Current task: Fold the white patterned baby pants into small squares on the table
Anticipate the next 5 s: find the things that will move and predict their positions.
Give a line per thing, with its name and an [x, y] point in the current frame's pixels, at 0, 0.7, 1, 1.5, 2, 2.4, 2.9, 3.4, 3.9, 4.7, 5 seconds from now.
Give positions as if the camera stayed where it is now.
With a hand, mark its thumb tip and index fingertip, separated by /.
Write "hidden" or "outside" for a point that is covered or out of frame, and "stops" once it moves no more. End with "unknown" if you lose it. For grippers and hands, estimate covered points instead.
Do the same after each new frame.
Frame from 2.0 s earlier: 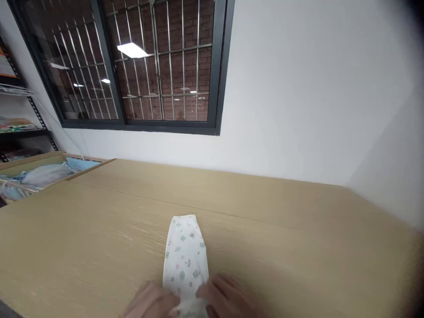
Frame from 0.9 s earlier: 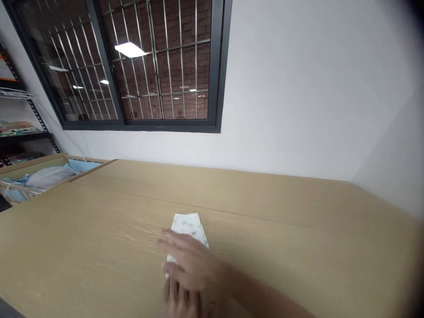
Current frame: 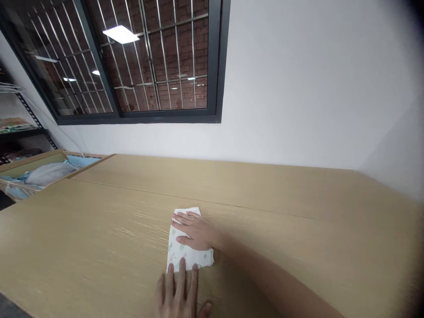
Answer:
white patterned baby pants: [189, 241] [189, 240] [187, 240] [187, 237] [187, 232] [187, 221] [188, 218] [188, 218] [191, 218] [191, 212] [193, 215]
left hand: [199, 295]/[194, 267] [186, 283]/[191, 265] [174, 273]/[180, 266] [172, 258]/[177, 260] [173, 265]/[179, 243] [174, 222]/[173, 225] [174, 217]/[169, 201] [196, 229]/[186, 211] [187, 222]/[182, 208] [176, 218]/[182, 212] [185, 217]/[181, 211]
right hand: [178, 240]/[169, 224] [183, 234]/[176, 218] [196, 263]/[191, 247] [205, 267]/[196, 254] [206, 242]/[199, 241] [198, 213]/[199, 215] [199, 211]/[200, 200] [194, 227]/[188, 209] [194, 231]/[193, 208] [202, 214]/[195, 209] [203, 202]/[203, 201]

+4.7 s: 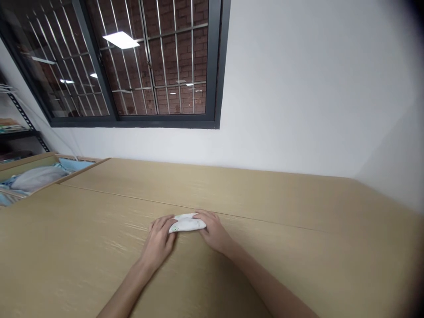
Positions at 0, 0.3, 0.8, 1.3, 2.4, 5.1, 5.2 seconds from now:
white patterned baby pants: [187, 223] [190, 227] [192, 235] [193, 230] [194, 235] outside outside
left hand: [172, 230]/[178, 223] [181, 229]/[177, 222] [183, 243]/[183, 234] [197, 265]/[204, 256] [187, 242]/[185, 242] unknown
right hand: [200, 225]/[192, 220] [201, 213]/[201, 211] [203, 220]/[204, 212] [189, 239]/[179, 225] [205, 221]/[203, 208] [188, 289]/[179, 292] [201, 264]/[198, 269]

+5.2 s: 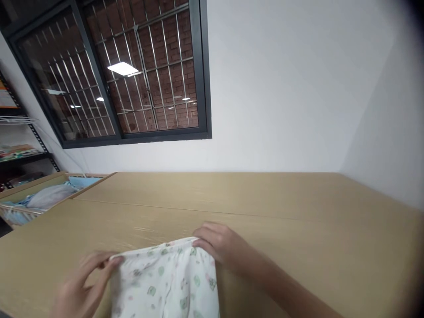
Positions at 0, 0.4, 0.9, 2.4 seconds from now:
white patterned baby pants: [166, 283] [188, 269] [190, 258] [189, 246]
right hand: [195, 241]/[193, 247] [214, 224]/[209, 230] [210, 211]/[208, 214] [209, 204]/[209, 206]

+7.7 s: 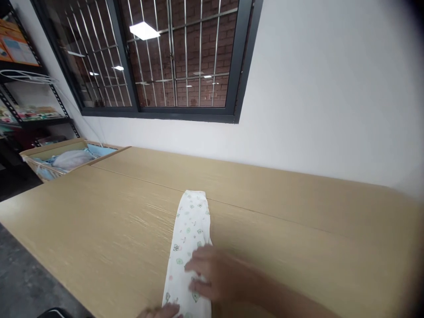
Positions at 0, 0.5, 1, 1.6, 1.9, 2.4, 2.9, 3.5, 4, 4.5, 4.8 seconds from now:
white patterned baby pants: [189, 254] [190, 256] [191, 258] [190, 229] [191, 230] [191, 228] [190, 231] [190, 233] [191, 229] [191, 216] [191, 212]

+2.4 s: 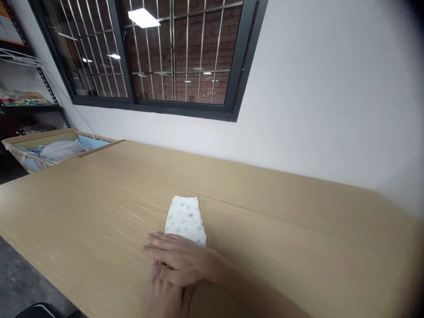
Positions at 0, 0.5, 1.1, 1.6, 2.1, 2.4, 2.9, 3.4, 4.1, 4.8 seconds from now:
white patterned baby pants: [185, 223] [184, 226] [183, 228] [185, 224] [185, 211] [186, 208] [183, 209] [184, 208] [190, 208] [195, 206]
left hand: [186, 279]/[189, 259] [187, 273]/[185, 248] [186, 271]/[185, 246] [167, 247]/[173, 247] [174, 228]/[174, 219] [176, 204]/[171, 208] [173, 202]/[170, 199] [196, 214]/[190, 199] [191, 222]/[181, 197] [188, 207]/[185, 203]
right hand: [153, 278]/[140, 252] [169, 235]/[163, 221] [177, 214]/[173, 200] [193, 248]/[190, 229] [199, 214]/[197, 215] [198, 201]/[199, 203] [197, 202]/[195, 197] [188, 218]/[185, 199] [197, 219]/[192, 200] [206, 192]/[208, 188]

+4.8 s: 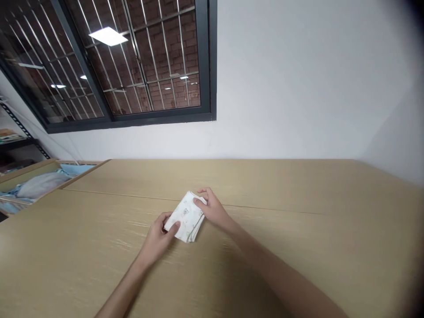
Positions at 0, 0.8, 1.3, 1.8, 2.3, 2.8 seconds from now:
white patterned baby pants: [186, 217] [194, 226] stops
left hand: [178, 221]/[177, 216] [197, 248]/[197, 232] [210, 268]/[207, 248] [209, 268]/[206, 236] [188, 235]/[185, 233] [187, 232]/[184, 237]
right hand: [195, 200]/[198, 194] [187, 218]/[182, 203] [185, 236]/[180, 225] [194, 219]/[190, 205] [204, 206]/[202, 193] [201, 214]/[201, 210]

